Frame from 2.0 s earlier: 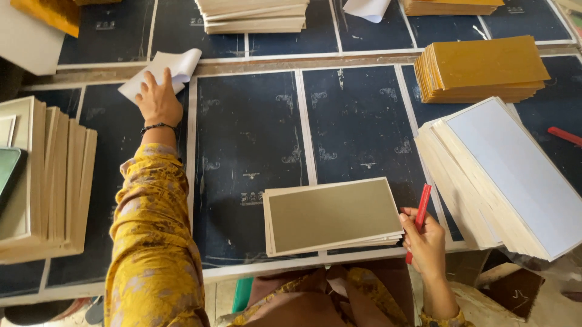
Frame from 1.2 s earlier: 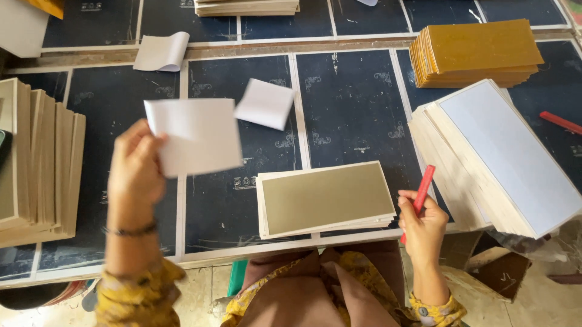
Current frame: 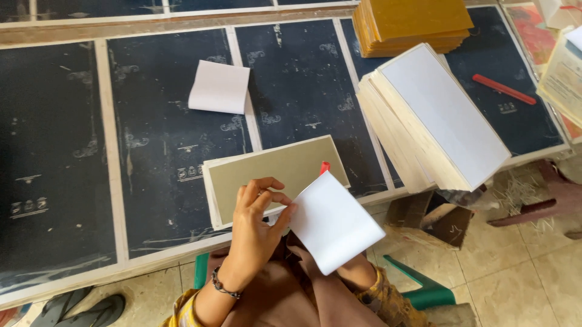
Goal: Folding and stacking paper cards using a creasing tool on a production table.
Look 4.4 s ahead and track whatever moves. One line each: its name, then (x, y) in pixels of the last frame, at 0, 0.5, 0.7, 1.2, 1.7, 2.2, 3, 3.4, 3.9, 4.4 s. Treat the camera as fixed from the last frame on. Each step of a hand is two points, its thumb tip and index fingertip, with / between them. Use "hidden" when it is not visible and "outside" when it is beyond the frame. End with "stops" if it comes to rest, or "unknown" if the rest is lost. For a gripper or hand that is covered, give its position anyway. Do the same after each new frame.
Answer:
red creasing tool: (325, 169) (375, 174) (370, 174) (363, 172) (359, 168) (355, 164) (352, 172) (350, 163) (318, 169) (288, 145)
white paper sheet: (335, 223) (281, 172) (282, 176) (283, 176) (273, 180) (267, 183) stops
left hand: (291, 204)/(289, 203) (213, 198)/(207, 201) (219, 206)/(213, 209) (223, 207)/(217, 209) (218, 209)/(215, 208) (213, 212)/(206, 211) (331, 203)/(317, 165) (231, 216)/(213, 178) (234, 218)/(210, 174) (234, 218)/(210, 173)
right hand: (305, 201)/(305, 190) (356, 180)/(359, 177) (349, 177)/(355, 173) (344, 175)/(350, 172) (341, 178)/(347, 178) (340, 180)/(345, 182) (341, 184)/(344, 176) (350, 171)/(352, 161) (319, 183)/(318, 160) (296, 161)/(288, 140)

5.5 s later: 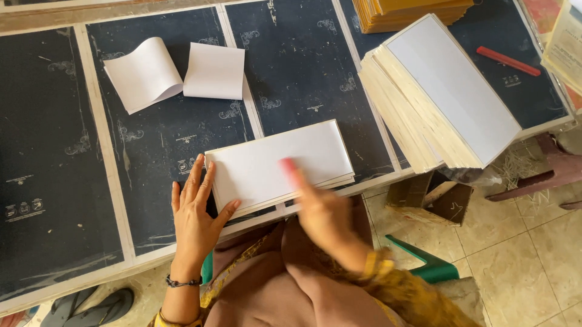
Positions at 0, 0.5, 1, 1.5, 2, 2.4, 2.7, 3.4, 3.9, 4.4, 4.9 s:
red creasing tool: (292, 173) (327, 128) (331, 122) (345, 126) (364, 131) stops
white paper sheet: (277, 166) (280, 168) (280, 166) (283, 169) (282, 169) (286, 175) (289, 184) (284, 184) (536, 62) (496, 79) (451, 69)
small stack of olive cards: (277, 169) (277, 169) (277, 169) (283, 169) (281, 170) (286, 170) (292, 171) (297, 180) (502, 75) (479, 88) (417, 88)
left hand: (239, 202)/(213, 162) (241, 205)/(214, 162) (239, 202)/(213, 159) (213, 184)/(204, 171) (225, 176)/(203, 168) (235, 181)/(220, 157) (234, 201)/(219, 156) (231, 188)/(227, 191) (239, 189)/(242, 187) (240, 189)/(244, 184) (240, 191)/(243, 182)
right hand: (301, 195)/(291, 166) (340, 135)/(328, 125) (343, 127)/(332, 112) (353, 137)/(355, 135) (333, 139)/(342, 129) (338, 140)/(339, 133) (339, 172)/(350, 143) (345, 187)/(342, 166) (565, 131)/(542, 127) (535, 122)/(515, 129) (327, 260)/(328, 213)

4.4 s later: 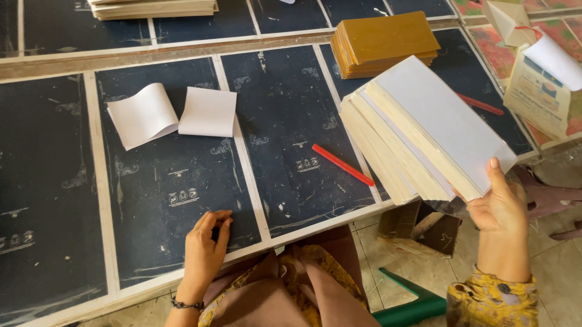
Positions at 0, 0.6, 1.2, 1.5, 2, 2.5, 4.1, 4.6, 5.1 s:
white paper sheet: (444, 124) (407, 115) (407, 115) (407, 115) (407, 115) (407, 115) (407, 115) (407, 115) hidden
white paper sheet: (143, 115) (143, 115) (143, 115) (143, 115) (136, 100) (141, 101) stops
small stack of olive cards: (438, 129) (357, 140) stops
left hand: (226, 221)/(230, 216) (226, 223)/(229, 214) (112, 235)/(99, 223) (179, 174)/(158, 136) (169, 144)/(143, 121) outside unknown
right hand: (493, 158)/(478, 164) (310, 292)/(312, 245) (330, 173)/(327, 171) (331, 161)/(338, 147) (220, 182)/(214, 160) (237, 196)/(230, 168) (265, 200)/(259, 188) stops

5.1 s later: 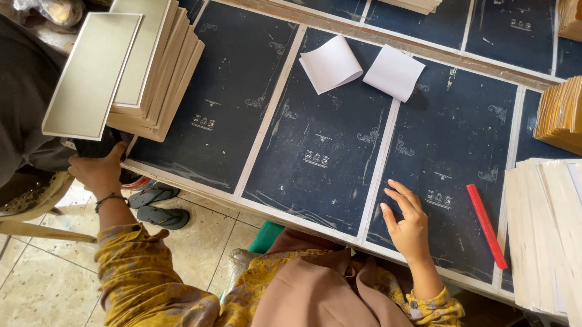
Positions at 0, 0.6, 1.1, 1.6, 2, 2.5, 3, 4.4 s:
black smartphone: (96, 145) (98, 147) (104, 134) stops
tall stack of olive cards: (138, 65) (138, 65) (138, 65) (144, 61) (145, 65) (139, 62) (136, 68) (344, 122)
left hand: (124, 143)/(82, 158) (110, 140)/(73, 152) (157, 118)/(100, 117) (171, 122)/(120, 120) (167, 140)/(113, 115) (158, 142)/(136, 123) (171, 161)/(134, 138) (296, 161)/(289, 120)
right hand: (384, 203)/(384, 191) (383, 202)/(383, 190) (389, 192)/(386, 183) (389, 191)/(386, 185) (369, 177)/(369, 169) (218, 51)/(215, 50) (196, 46)/(195, 39) (393, 167)/(399, 149)

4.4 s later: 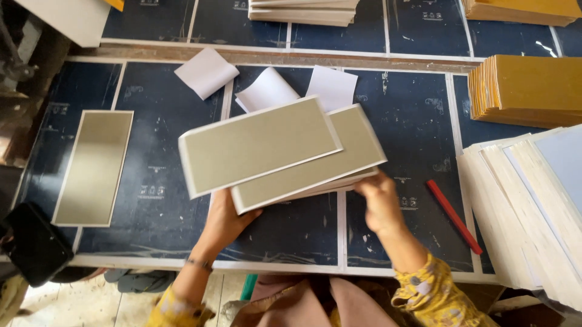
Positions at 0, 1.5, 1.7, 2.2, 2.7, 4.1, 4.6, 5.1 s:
black smartphone: (35, 243) (35, 243) (35, 243) (35, 243) (35, 243) hidden (91, 178) (67, 198)
tall stack of olive cards: (296, 156) (389, 124) stops
olive card with white border: (94, 168) (102, 160) (99, 163) (102, 120) (360, 81) (368, 118) (368, 118) (380, 113)
left hand: (259, 209)/(240, 170) (118, 173)/(37, 171) (113, 172)/(33, 173) (77, 128)/(47, 120) (320, 75)/(315, 45) unknown
right hand: (357, 185)/(357, 166) (413, 193)/(419, 180) (412, 192)/(417, 177) (290, 108)/(293, 87) (316, 180)/(328, 148) (375, 234)/(376, 222) (376, 233)/(375, 222) (443, 219)/(451, 212)

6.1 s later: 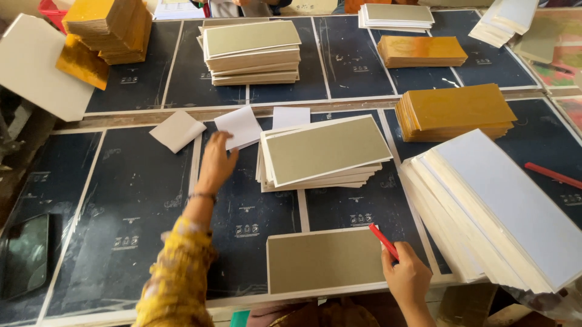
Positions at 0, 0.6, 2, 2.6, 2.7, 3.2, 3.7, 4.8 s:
red creasing tool: (387, 245) (388, 241) (359, 226) (400, 261) (407, 265) (407, 268) (408, 268) (409, 263)
white paper sheet: (238, 127) (212, 130) (378, 278) (332, 246) (332, 247) (332, 257) (332, 257) (320, 259)
left hand: (235, 149)/(232, 136) (204, 135)/(198, 131) (336, 264)/(333, 256) (268, 259)/(264, 262) (263, 265)/(260, 270) (268, 280)/(264, 286) (271, 279)/(265, 285) (268, 280)/(267, 281)
right hand: (387, 247)/(392, 254) (384, 245)/(394, 256) (369, 254)/(373, 258) (384, 266)/(388, 263) (388, 267)/(394, 266) (388, 272)/(394, 271) (389, 272)/(394, 270) (386, 272)/(392, 276)

